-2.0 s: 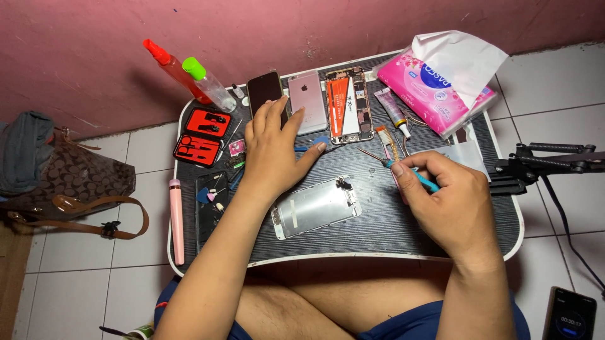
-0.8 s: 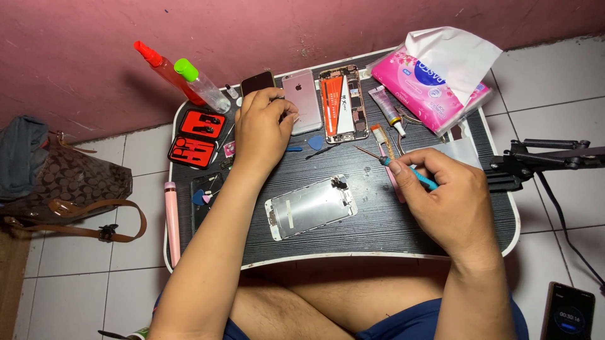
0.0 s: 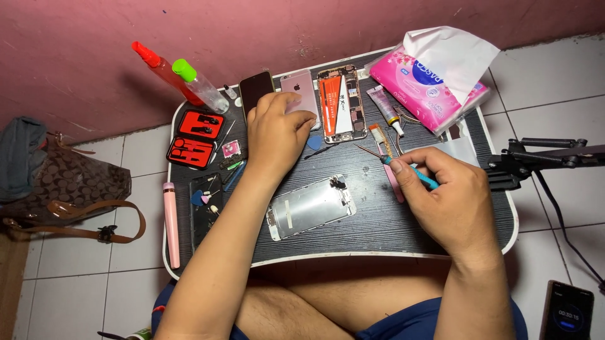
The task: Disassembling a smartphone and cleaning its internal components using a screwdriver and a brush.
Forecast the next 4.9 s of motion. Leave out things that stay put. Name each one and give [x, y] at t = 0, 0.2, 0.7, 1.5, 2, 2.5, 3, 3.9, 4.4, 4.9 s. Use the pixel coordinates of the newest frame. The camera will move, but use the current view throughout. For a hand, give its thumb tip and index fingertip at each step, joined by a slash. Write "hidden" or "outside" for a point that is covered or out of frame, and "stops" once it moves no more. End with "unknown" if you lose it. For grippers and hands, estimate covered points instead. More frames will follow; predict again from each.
teal-handled screwdriver: [403, 168] [404, 168] [404, 169] [397, 166] [380, 181] [324, 217] [326, 217] [325, 217] [318, 215] [296, 215]
white phone display assembly: [311, 208] [311, 208] [311, 208] [316, 209] [271, 179] [243, 179] stops
thin silver metal backplate: [308, 209] [308, 209] [308, 209] [314, 210] [272, 180] [244, 181] [248, 181] [247, 182] [250, 180] [246, 177]
left hand: [313, 124]/[311, 120] [303, 126]/[304, 112] [290, 133]/[293, 117] [310, 238]/[300, 177] [267, 183]/[280, 160] [223, 188]/[265, 161] [225, 188]/[268, 159] [226, 190]/[271, 160] [233, 191]/[278, 164] [231, 183]/[275, 162]
right hand: [396, 168]/[398, 166] [396, 168]/[400, 164] [397, 168]/[398, 165] [398, 176]/[402, 159] [377, 194]/[379, 171] [328, 225]/[331, 210] [327, 226]/[331, 211] [327, 224]/[332, 211] [310, 230]/[317, 208] [296, 215]/[319, 226]

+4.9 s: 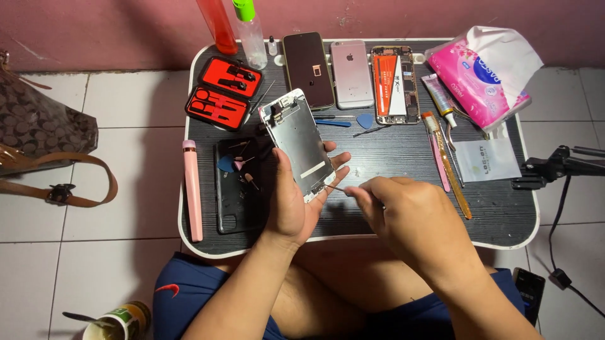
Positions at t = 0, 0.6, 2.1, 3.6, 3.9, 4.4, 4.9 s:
teal-handled screwdriver: [352, 193] [365, 196] [392, 193] hidden hidden hidden hidden
left hand: [274, 150]/[318, 135] [322, 197]/[326, 139] [324, 193]/[324, 136] stops
right hand: [354, 193]/[377, 206] [360, 206]/[370, 203] [398, 194]/[396, 195] [383, 90]/[384, 75] [366, 89]/[379, 82] [373, 87]/[381, 82] [349, 198]/[344, 187]

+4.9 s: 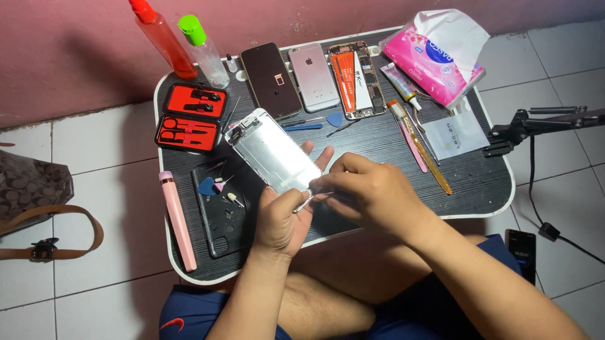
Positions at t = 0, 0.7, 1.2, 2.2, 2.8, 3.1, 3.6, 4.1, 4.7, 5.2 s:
teal-handled screwdriver: hidden hidden [399, 181] hidden hidden hidden hidden hidden hidden [389, 161]
white phone display assembly: [275, 158] [276, 155] [280, 158] [288, 166] [310, 173] [314, 172] [296, 158] [273, 157] [256, 158] [259, 159]
thin silver metal backplate: [276, 160] [276, 157] [281, 160] [290, 167] [310, 177] [315, 179] [328, 185] [379, 185] [345, 197] [342, 199]
left hand: [309, 199]/[291, 144] [309, 201]/[292, 141] [301, 201]/[292, 139] [253, 171]/[300, 144] [278, 176]/[320, 159] [281, 170]/[332, 162] [269, 166]/[310, 146] [228, 171]/[283, 134] [206, 179]/[263, 134] [209, 178]/[265, 135]
right hand: [329, 199]/[322, 189] [328, 201]/[329, 194] [330, 196]/[323, 197] [334, 75]/[334, 62] [322, 168]/[322, 123] [331, 155]/[337, 129] [348, 150]/[348, 137] [374, 228]/[376, 226] [324, 251]/[326, 242] [382, 166]/[382, 153]

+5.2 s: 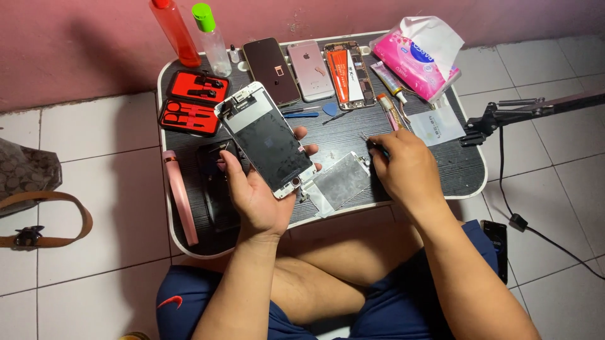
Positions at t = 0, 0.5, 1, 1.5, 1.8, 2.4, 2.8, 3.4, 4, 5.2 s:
teal-handled screwdriver: [380, 148] [392, 143] stops
white phone display assembly: [266, 140] [268, 138] [274, 140] [284, 146] [309, 168] [332, 163] [323, 173] stops
thin silver metal backplate: [337, 183] [331, 188] [333, 192] [362, 175] [381, 116] [381, 116] [358, 127] [340, 137] [329, 126] [302, 122]
left hand: [222, 152]/[273, 117] [233, 149]/[275, 114] [247, 146]/[248, 120] [287, 160]/[253, 123] [309, 174]/[294, 138] [335, 170]/[327, 151] [345, 177]/[344, 165] [343, 169]/[348, 174] [342, 160]/[343, 155] [321, 154]/[323, 153]
right hand: [374, 153]/[374, 141] [350, 206]/[335, 184] [335, 215]/[337, 178] [389, 182]/[383, 178] [403, 126]/[391, 118] [404, 130]/[388, 122] [378, 143]/[374, 119] [373, 140]/[363, 118] [362, 123]/[355, 104] [330, 156]/[333, 155]

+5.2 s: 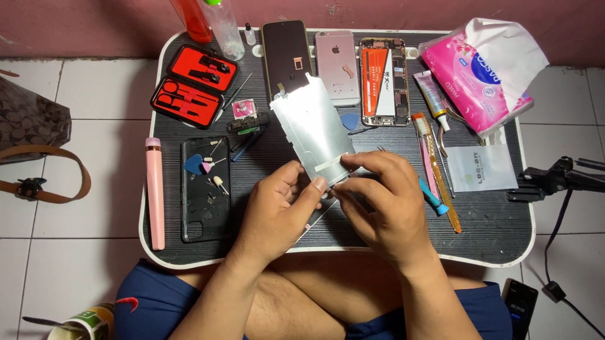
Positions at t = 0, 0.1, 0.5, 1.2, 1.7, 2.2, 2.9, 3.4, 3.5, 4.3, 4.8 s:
thin silver metal backplate: [314, 132] [313, 133] [314, 132] [322, 135] [317, 135] [316, 135] [309, 135] [309, 136] [309, 136] [302, 132] [369, 181]
left hand: [324, 181]/[329, 178] [325, 179]/[330, 177] [325, 178]/[329, 179] [321, 185]/[325, 188] [319, 183]/[325, 187] [320, 182]/[325, 186] [323, 184]/[324, 183] [325, 182]/[326, 177] [324, 181]/[325, 178] [325, 180]/[320, 186] [355, 225]/[341, 235]
right hand: [336, 186]/[337, 187] [335, 188]/[337, 189] [335, 187]/[334, 188] [339, 186]/[343, 188] [337, 184]/[339, 192] [338, 181]/[337, 191] [336, 182]/[331, 192] [332, 185]/[332, 187] [332, 186]/[333, 188] [364, 183]/[368, 182] [379, 181]/[394, 149]

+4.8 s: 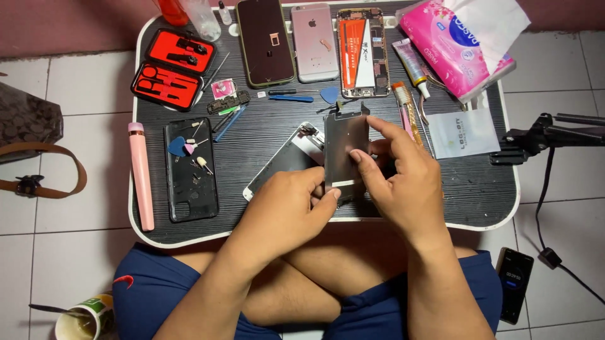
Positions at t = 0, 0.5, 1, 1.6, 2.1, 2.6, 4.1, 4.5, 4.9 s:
white phone display assembly: [286, 163] [300, 165] [279, 150] [267, 144] stops
thin silver metal backplate: [346, 154] [358, 171] [362, 157] [350, 159] [343, 150] [341, 159] [333, 142] [334, 142] [330, 150]
left hand: [335, 198]/[322, 209] [306, 192]/[302, 164] [287, 176]/[289, 158] [319, 204]/[301, 193] [311, 196]/[300, 181] [292, 179]/[297, 179] [292, 224]/[292, 189] [292, 225]/[291, 192] [295, 225]/[295, 182]
right hand: [356, 154]/[369, 121] [373, 163]/[377, 137] [384, 153]/[381, 146] [376, 164]/[371, 157] [372, 155]/[371, 145] [362, 162]/[361, 155] [312, 186]/[316, 179] [308, 189]/[316, 179] [309, 193]/[312, 182]

